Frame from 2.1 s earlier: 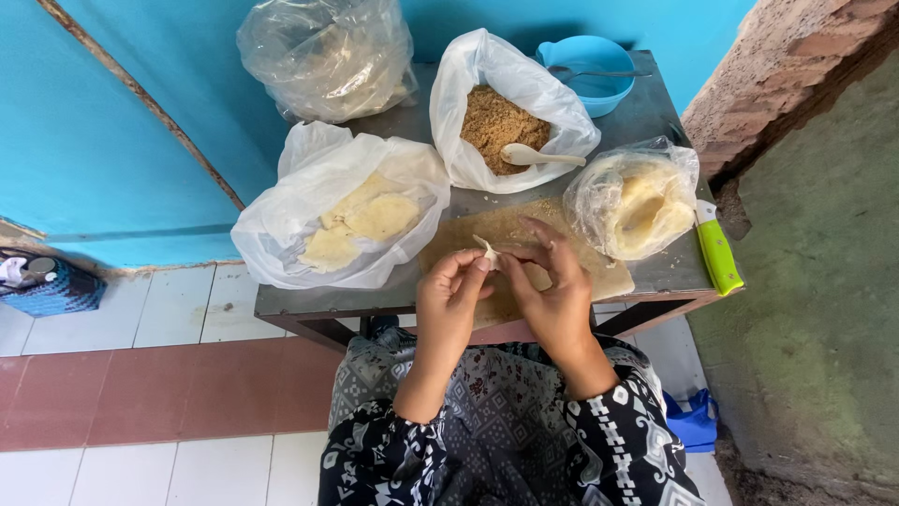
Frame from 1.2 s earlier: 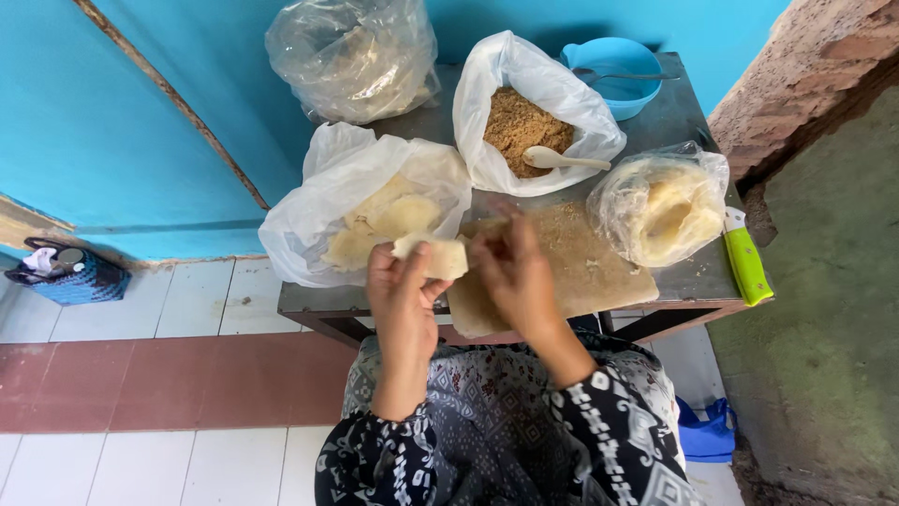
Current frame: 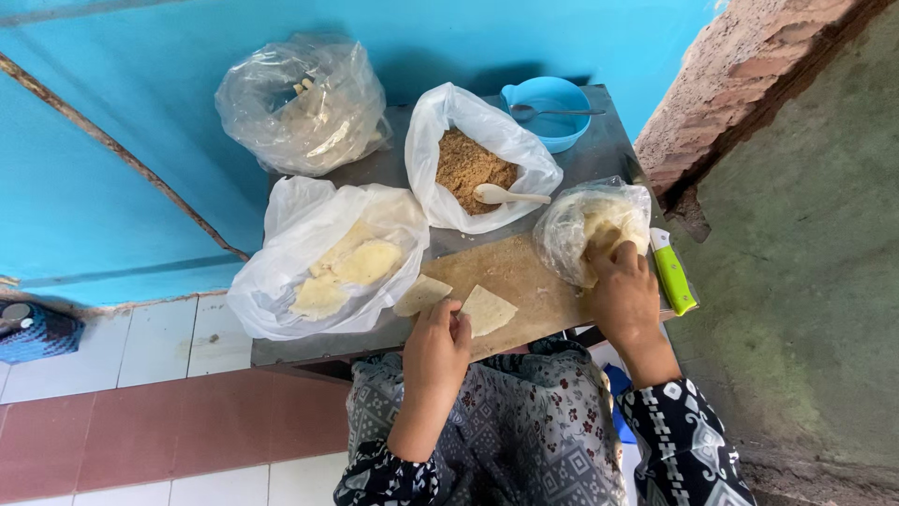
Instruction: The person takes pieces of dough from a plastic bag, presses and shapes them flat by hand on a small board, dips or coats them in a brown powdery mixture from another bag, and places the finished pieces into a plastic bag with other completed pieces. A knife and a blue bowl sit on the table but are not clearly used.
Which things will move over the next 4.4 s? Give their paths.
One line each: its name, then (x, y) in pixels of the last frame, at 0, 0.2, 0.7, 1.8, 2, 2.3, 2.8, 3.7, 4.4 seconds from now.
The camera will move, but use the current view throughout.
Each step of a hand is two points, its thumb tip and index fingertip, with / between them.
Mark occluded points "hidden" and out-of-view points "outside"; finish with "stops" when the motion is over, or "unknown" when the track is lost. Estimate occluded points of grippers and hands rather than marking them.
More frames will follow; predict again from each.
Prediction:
right hand: (602, 281)/(590, 250) (626, 264)/(613, 245) (522, 315)/(487, 278) (555, 310)/(527, 286) (510, 313)/(484, 277) (517, 319)/(480, 281) (592, 298)/(563, 264) (535, 191)/(529, 146) (523, 204)/(513, 152)

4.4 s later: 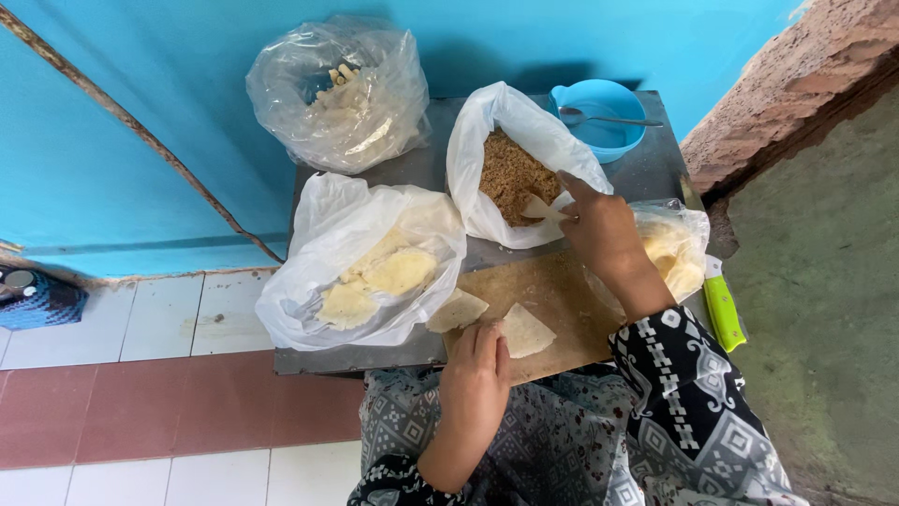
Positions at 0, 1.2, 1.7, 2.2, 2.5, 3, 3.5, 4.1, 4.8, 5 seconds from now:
white plastic soup spoon: (544, 211) (542, 334) (539, 337) (589, 269) (556, 209) stops
left hand: (502, 342)/(495, 325) (498, 339)/(491, 321) (498, 341)/(490, 317) (507, 339)/(503, 315) (510, 339)/(504, 315) (513, 341)/(508, 316) (516, 344)/(515, 329) (517, 364)/(514, 347) (518, 343)/(509, 336) (519, 347)/(508, 336)
right hand: (566, 223)/(562, 168) (582, 361)/(587, 305) (589, 389)/(568, 343) (612, 305)/(642, 264) (580, 238)/(599, 194) (547, 327)/(556, 270) (528, 335)/(530, 278) (543, 370)/(525, 337) (529, 350)/(535, 314) (527, 340)/(539, 305)

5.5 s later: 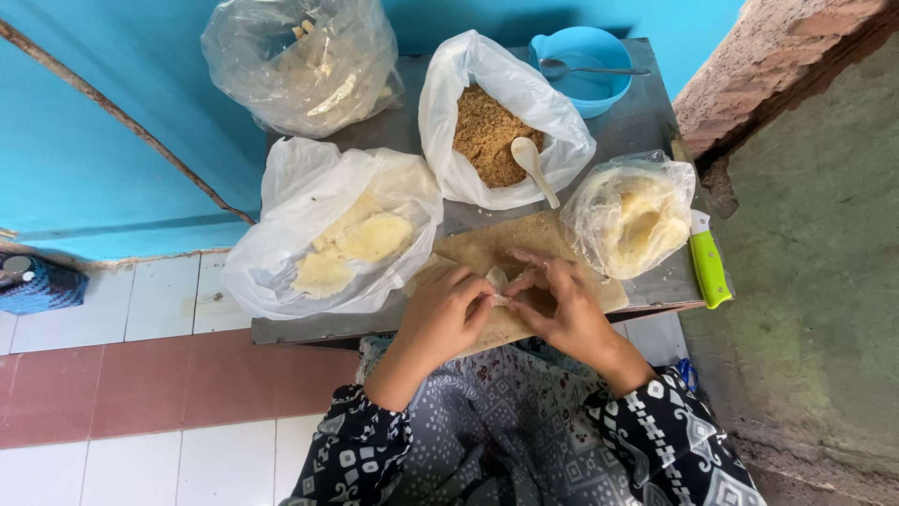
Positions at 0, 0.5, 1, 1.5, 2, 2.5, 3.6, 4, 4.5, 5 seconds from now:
thin triangular dough wrapper: (497, 287) (495, 286) (492, 287) (493, 278) (493, 279) (499, 279) (419, 152) hidden hidden hidden
clear plastic bag of rolled snacks: (302, 63) (302, 63) (302, 63) (302, 63) (302, 63) (302, 63) (302, 63) (291, 49) (308, 60) (302, 30)
left hand: (491, 300)/(484, 296) (493, 307)/(490, 295) (485, 295)/(477, 291) (487, 304)/(488, 290) (477, 309)/(478, 282) (493, 305)/(480, 263) (316, 187)/(289, 159) (339, 136)/(331, 84) (318, 108)/(311, 88) (234, 35)/outside
right hand: (512, 305)/(520, 257) (507, 297)/(504, 254) (500, 294)/(499, 251) (508, 289)/(512, 242) (502, 291)/(503, 259) (504, 295)/(507, 243) (445, 160)/(458, 80) (340, 17)/outside (397, 61)/outside (401, 13)/outside

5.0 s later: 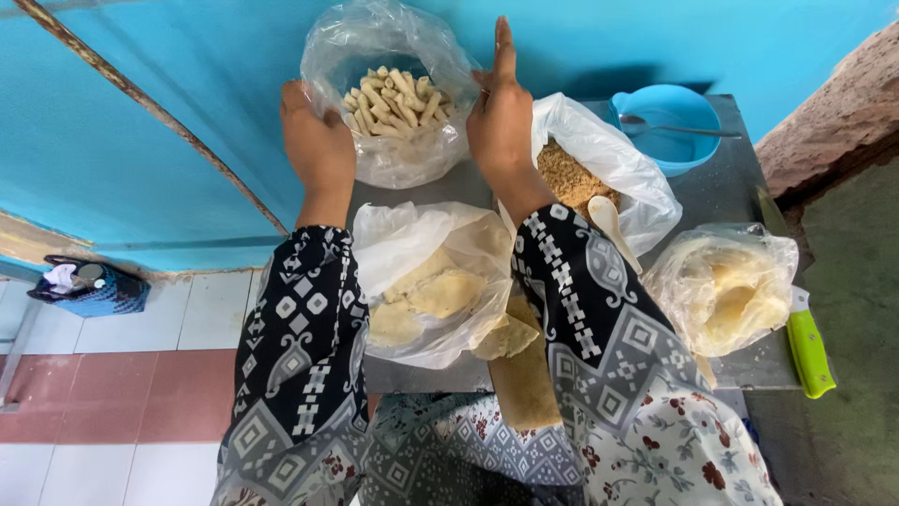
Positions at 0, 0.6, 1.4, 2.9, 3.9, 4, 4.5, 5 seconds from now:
thin triangular dough wrapper: (504, 336) (504, 336) (504, 336) (588, 358) (592, 356) (598, 355) (589, 353) (590, 352)
clear plastic bag of rolled snacks: (392, 96) (394, 107) (402, 146) stops
left hand: (327, 99)/(298, 68) (355, 115)/(281, 85) (450, 295)/(446, 268) (566, 345)/(561, 323) (572, 346)/(570, 333) (582, 362)/(582, 346) (610, 424)/(594, 366) (606, 424)/(598, 366)
right hand: (486, 79)/outside (476, 87)/(518, 10) (639, 371)/(650, 335) (618, 366)/(613, 322) (632, 352)/(620, 319) (685, 352)/(673, 322) (731, 364)/(712, 331) (735, 362)/(711, 331)

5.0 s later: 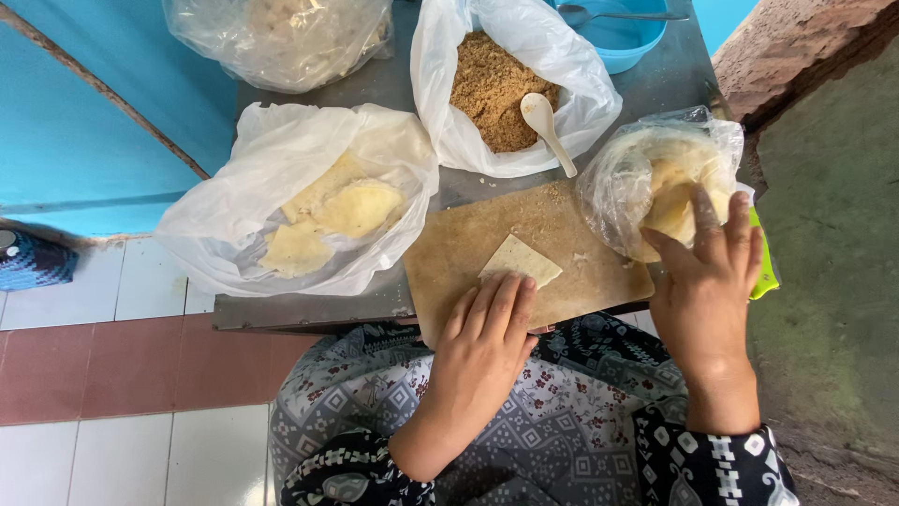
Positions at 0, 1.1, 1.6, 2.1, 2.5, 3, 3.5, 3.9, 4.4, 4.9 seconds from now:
thin triangular dough wrapper: (520, 264) (500, 265) (509, 263) (521, 266) stops
left hand: (538, 341)/(526, 277) (517, 339)/(522, 281) (516, 348)/(523, 289) (513, 362)/(518, 300) (554, 496)/(549, 485) outside (546, 499)/(534, 502) (510, 311)/(499, 300) (505, 270)/(494, 265) (502, 273)/(493, 247)
right hand: (675, 269)/(651, 237) (534, 288)/(508, 238) (549, 285)/(520, 236) (643, 259)/(624, 191) (603, 360)/(605, 304) (573, 349)/(567, 323) (572, 342)/(567, 311) (579, 154)/(617, 91) (585, 127)/(615, 25) (592, 133)/(659, 45)

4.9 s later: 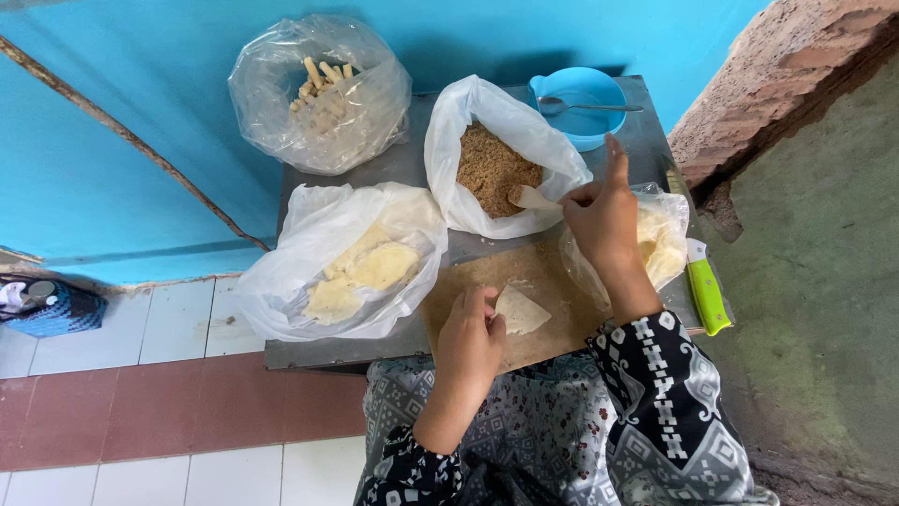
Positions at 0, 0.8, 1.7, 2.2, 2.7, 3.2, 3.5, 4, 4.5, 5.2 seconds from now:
white plastic soup spoon: (538, 201) (543, 318) (515, 208) stops
left hand: (500, 318)/(492, 296) (498, 318)/(483, 284) (507, 319)/(490, 281) (502, 323)/(501, 317) (506, 325)/(500, 317) (507, 326)/(509, 313) (509, 332)/(507, 322) (504, 337)/(511, 319) (513, 312)/(502, 305) (499, 325)/(501, 304)
right hand: (569, 202)/(616, 137) (583, 335)/(594, 276) (550, 278)/(566, 213) (538, 303)/(555, 235) (536, 309)/(557, 245) (527, 319)/(535, 250) (540, 342)/(520, 300) (529, 318)/(552, 262) (523, 316)/(545, 255) (523, 324)/(530, 279)

